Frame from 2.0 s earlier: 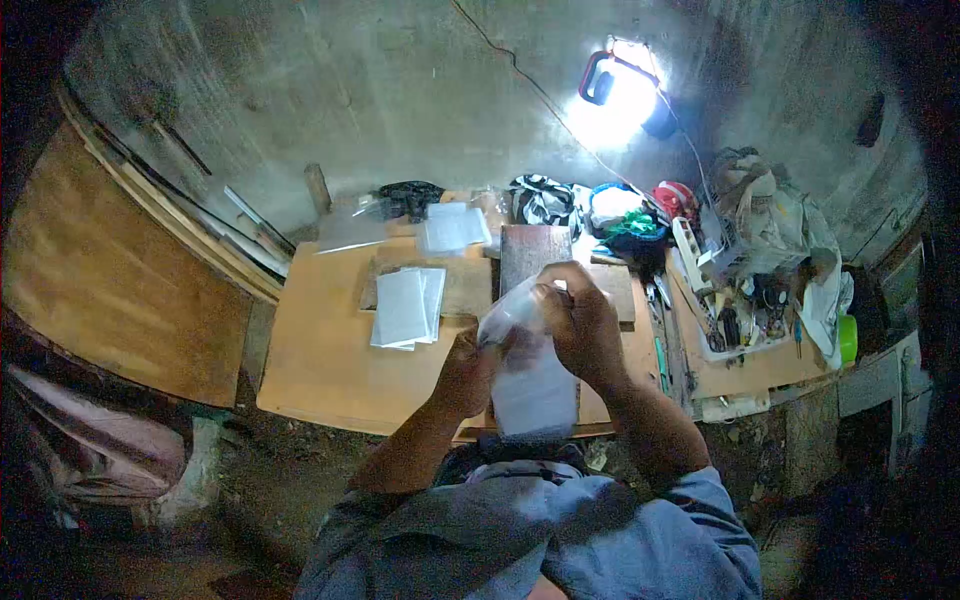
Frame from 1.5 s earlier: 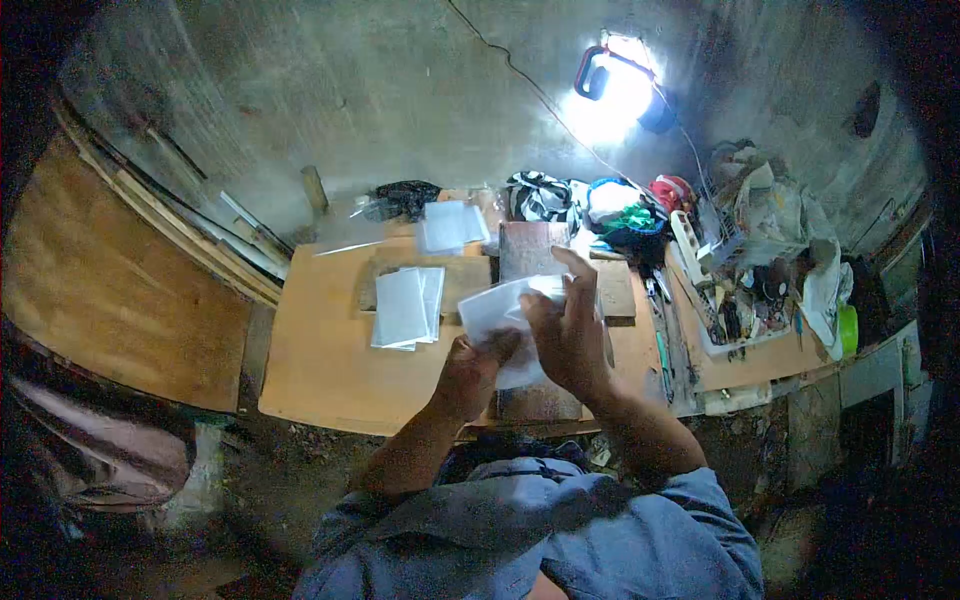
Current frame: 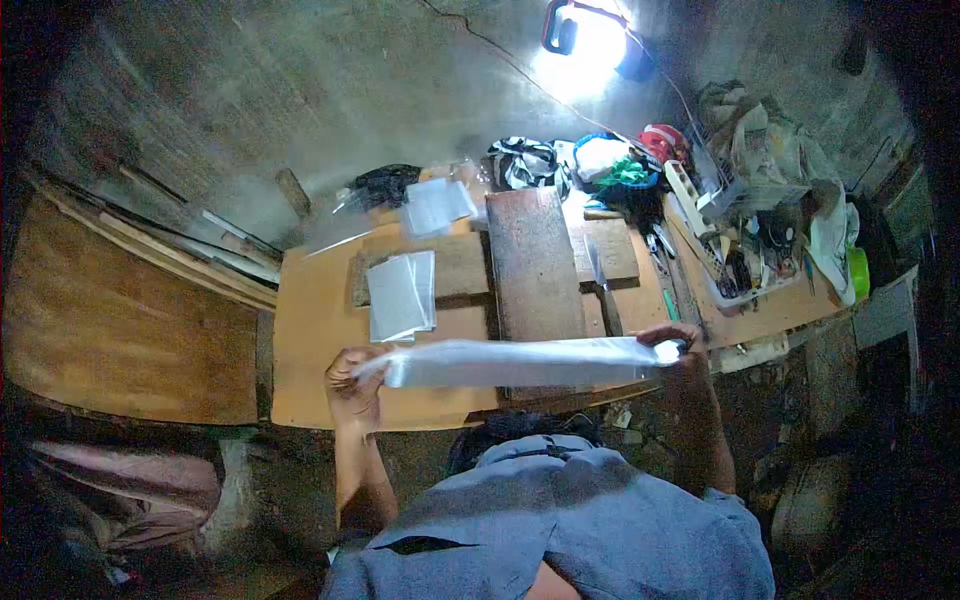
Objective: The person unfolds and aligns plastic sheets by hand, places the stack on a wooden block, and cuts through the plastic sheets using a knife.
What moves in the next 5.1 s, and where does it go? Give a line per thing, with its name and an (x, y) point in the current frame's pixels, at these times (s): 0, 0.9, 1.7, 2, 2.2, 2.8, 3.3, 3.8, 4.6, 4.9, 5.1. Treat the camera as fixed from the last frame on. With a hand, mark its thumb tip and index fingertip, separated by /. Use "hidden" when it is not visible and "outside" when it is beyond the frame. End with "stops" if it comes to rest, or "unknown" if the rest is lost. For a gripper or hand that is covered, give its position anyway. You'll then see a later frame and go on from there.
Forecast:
stack of long translucent plastic sheets: (518, 361) (511, 312) (522, 322) (519, 334) (520, 340) (514, 341) (513, 319) (509, 322) (504, 326) (499, 331) (492, 332)
left hand: (376, 357)/(371, 350) (410, 334)/(419, 302) (507, 316)/(517, 304) (502, 327)/(517, 314) (509, 340)/(519, 325) (496, 326)/(508, 315) (494, 325)/(511, 316) (485, 326)/(499, 323) (456, 334)/(495, 337) (459, 335)/(483, 335) (460, 340)/(472, 332)
right hand: (645, 348)/(642, 339) (615, 363)/(608, 358) (572, 314)/(571, 275) (566, 312)/(556, 296) (561, 309)/(556, 306) (553, 300)/(550, 304) (559, 298)/(551, 302) (560, 301)/(553, 300) (559, 315)/(562, 320) (574, 299)/(569, 311) (606, 272)/(598, 276)

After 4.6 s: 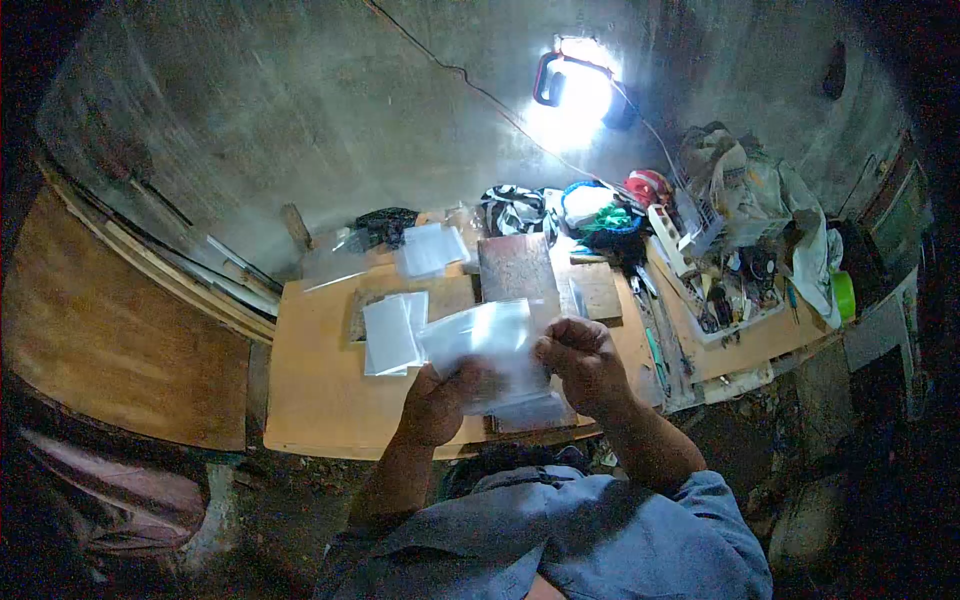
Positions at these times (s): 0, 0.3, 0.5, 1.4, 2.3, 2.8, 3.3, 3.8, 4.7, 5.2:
stack of long translucent plastic sheets: (492, 354) (487, 359) (481, 359) (473, 342) (484, 346) (441, 358) (449, 356) (508, 390) (527, 374) (528, 374)
left hand: (449, 361)/(484, 366) (452, 363)/(473, 365) (452, 367)/(464, 361) (430, 347)/(437, 336) (481, 366)/(489, 357) (380, 333)/(385, 318) (348, 340)/(366, 329) (395, 382)/(393, 384) (455, 378)/(457, 376) (450, 369)/(455, 368)
right hand: (539, 343)/(542, 348) (552, 329)/(549, 340) (580, 306)/(574, 309) (569, 329)/(557, 315) (496, 350)/(533, 303) (529, 401)/(531, 364) (563, 376)/(560, 371) (625, 376)/(620, 367) (600, 369)/(595, 361) (613, 358)/(609, 351)

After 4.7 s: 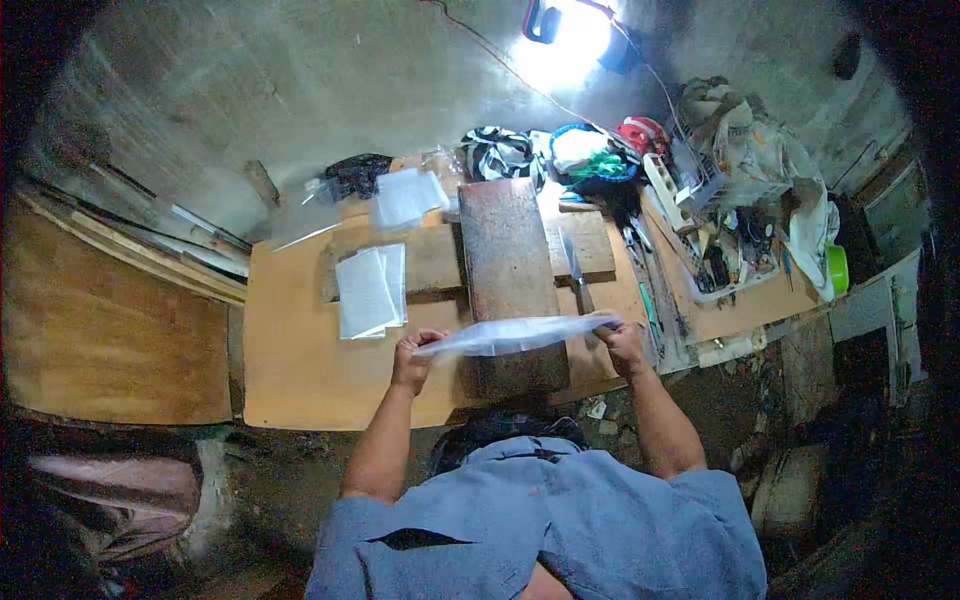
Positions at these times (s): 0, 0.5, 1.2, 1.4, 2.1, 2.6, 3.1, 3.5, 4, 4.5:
stack of long translucent plastic sheets: (516, 334) (519, 339) (535, 328) (527, 311) (516, 315) (511, 307) (496, 298) (524, 317) (511, 394) (517, 398)
left hand: (437, 341)/(440, 339) (431, 337)/(437, 334) (487, 287)/(488, 275) (511, 303)/(513, 296) (507, 306)/(514, 300) (499, 300)/(507, 300) (513, 357)/(516, 343) (515, 359)/(518, 343) (480, 351)/(488, 327) (499, 404)/(501, 370)
right hand: (593, 329)/(589, 320) (612, 322)/(607, 314) (539, 295)/(543, 286) (557, 271)/(552, 275) (545, 289)/(544, 274) (542, 286)/(538, 266) (545, 245)/(537, 238) (601, 304)/(586, 287) (581, 378)/(570, 369) (559, 363)/(550, 354)

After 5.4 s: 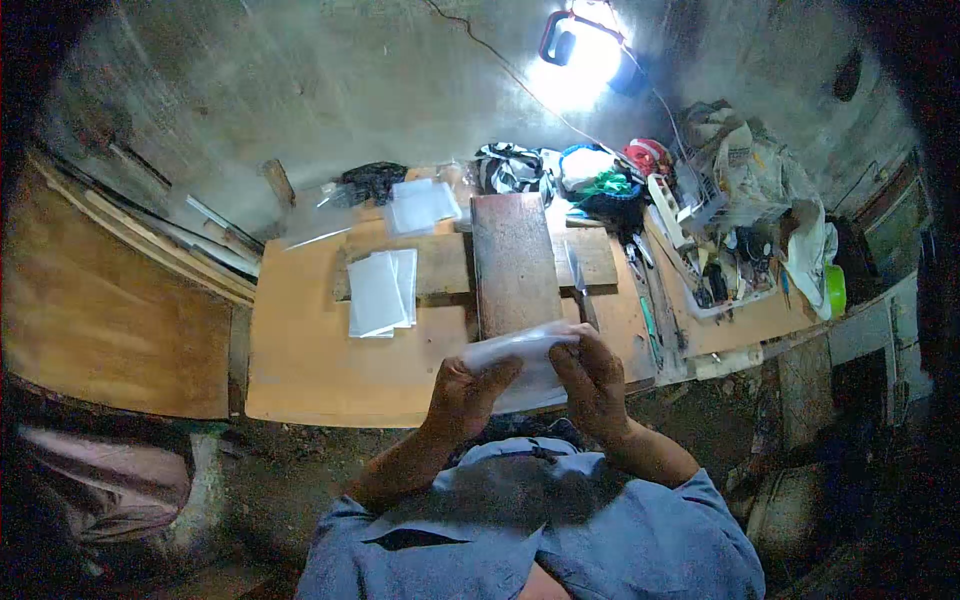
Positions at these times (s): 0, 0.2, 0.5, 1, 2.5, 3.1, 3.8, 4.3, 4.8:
stack of long translucent plastic sheets: (523, 366) (525, 365) (524, 365) (527, 364) (500, 315) (521, 343) (523, 372) (523, 360) (520, 326)
left hand: (514, 361)/(517, 364) (515, 361)/(518, 364) (509, 358)/(509, 361) (530, 374)/(523, 364) (486, 298)/(485, 286) (516, 335)/(512, 335) (525, 365)/(529, 360) (524, 343)/(524, 345) (510, 327)/(495, 302)
right hand: (556, 352)/(555, 348) (555, 351)/(556, 347) (560, 341)/(559, 336) (552, 352)/(550, 351) (543, 384)/(539, 364) (567, 344)/(570, 314) (551, 341)/(552, 346) (548, 324)/(549, 329) (539, 289)/(542, 291)

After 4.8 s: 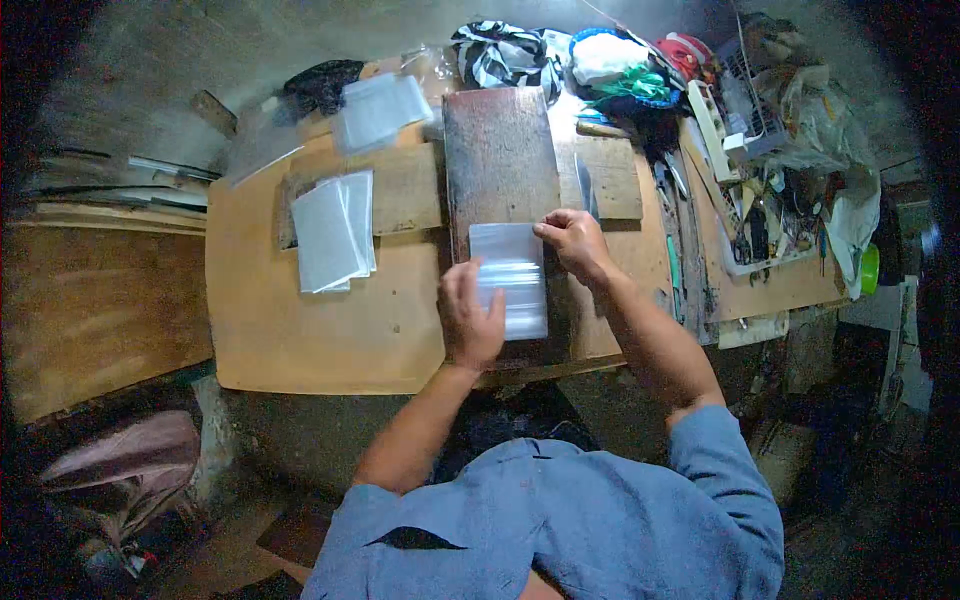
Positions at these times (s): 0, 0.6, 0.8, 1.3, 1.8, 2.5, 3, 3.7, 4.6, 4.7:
knife with dark handle: (588, 201) (588, 201) (588, 201) (588, 201) (594, 214) (587, 247) (593, 222) (576, 235) (557, 238) (557, 236)
left hand: (493, 289)/(472, 256) (531, 286)/(520, 248) (531, 287)/(519, 242) unknown
right hand: (536, 227)/(541, 226) (534, 225)/(543, 224) (533, 225)/(541, 226) (534, 224)/(544, 221) (587, 235)/(599, 221) (615, 286)/(626, 268) (594, 214)/(604, 200) (600, 253)/(546, 205) (569, 246)/(517, 215) (559, 255)/(505, 222)

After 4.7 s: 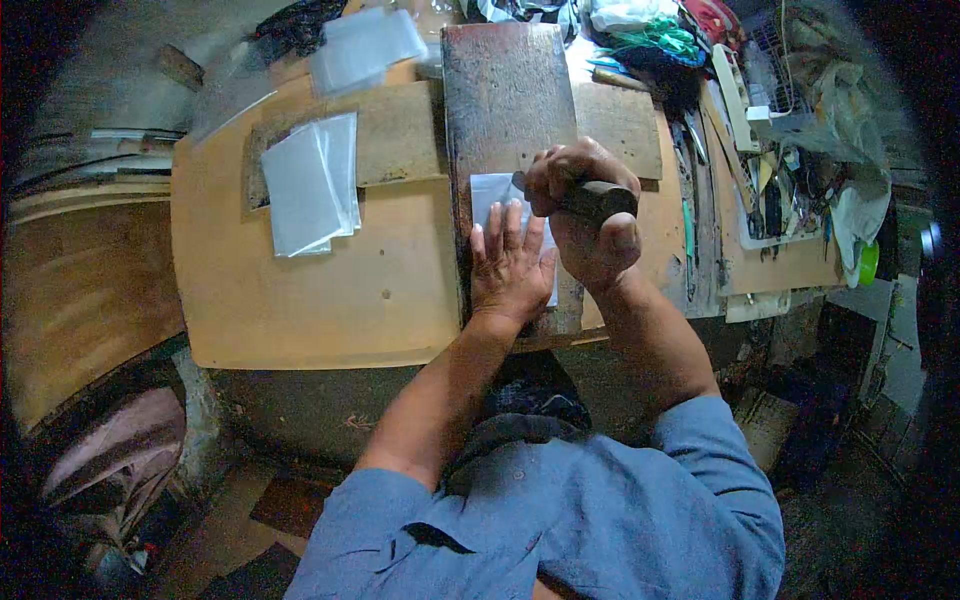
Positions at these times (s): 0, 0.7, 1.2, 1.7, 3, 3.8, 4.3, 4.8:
knife with dark handle: (570, 190) (534, 215) (547, 197) (604, 197) (569, 171) (619, 177) (547, 185) (557, 219)
left hand: (553, 252)/(539, 208) (555, 253)/(518, 206) (547, 256)/(533, 213) (550, 249)/(536, 204) (548, 247)/(537, 205) (551, 249)/(538, 204) (540, 254)/(525, 214) (540, 249)/(533, 231)
right hand: (629, 229)/(540, 175) (641, 284)/(543, 210) (622, 222)/(552, 184) (704, 246)/(619, 190) (656, 185)/(583, 137) (700, 212)/(625, 159) (623, 208)/(539, 157) (693, 270)/(584, 199)

